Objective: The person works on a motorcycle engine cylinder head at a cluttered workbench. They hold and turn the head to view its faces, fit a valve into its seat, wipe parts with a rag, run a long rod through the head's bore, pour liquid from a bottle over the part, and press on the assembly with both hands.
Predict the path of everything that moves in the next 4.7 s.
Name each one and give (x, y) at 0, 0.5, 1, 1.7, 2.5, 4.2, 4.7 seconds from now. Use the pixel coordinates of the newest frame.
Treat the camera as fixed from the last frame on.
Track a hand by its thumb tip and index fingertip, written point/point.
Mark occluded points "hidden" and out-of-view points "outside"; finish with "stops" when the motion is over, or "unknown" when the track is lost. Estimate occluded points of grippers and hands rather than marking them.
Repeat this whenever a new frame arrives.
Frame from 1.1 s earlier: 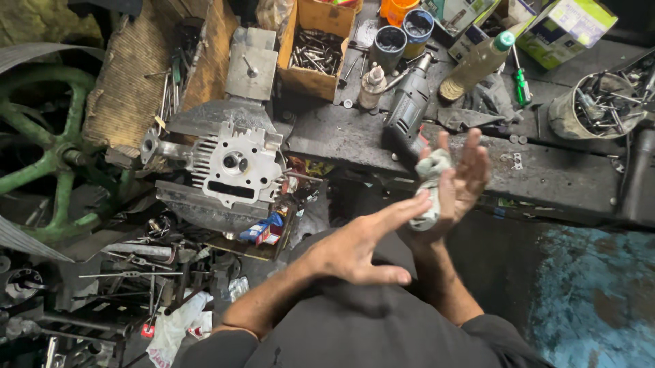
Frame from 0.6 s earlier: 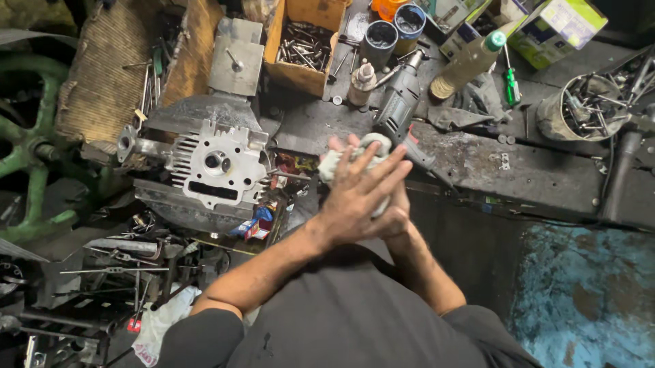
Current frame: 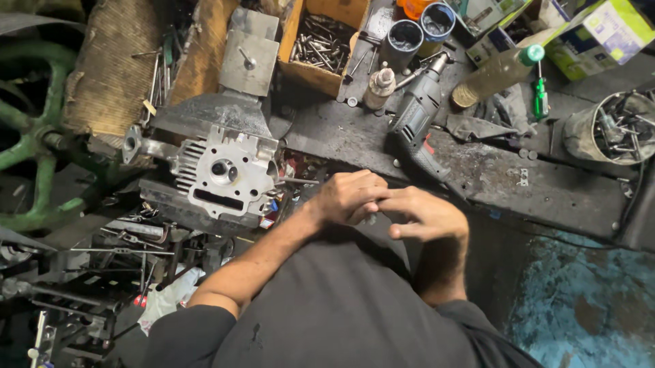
crumpled pale rag: (354, 165) (347, 154) (329, 189) (296, 240) (304, 239) (402, 239) (367, 258)
left hand: (379, 203)/(385, 191) (321, 134)/(342, 125) (336, 184)/(332, 156) (286, 213)/(299, 208) (310, 235)/(320, 225) (408, 237)/(407, 226) (325, 248)/(357, 215)
right hand: (392, 236)/(374, 209) (497, 136)/(449, 82) (382, 191)/(362, 140) (453, 345)/(404, 284) (345, 340)/(329, 274) (449, 243)/(406, 236) (397, 269)/(376, 248)

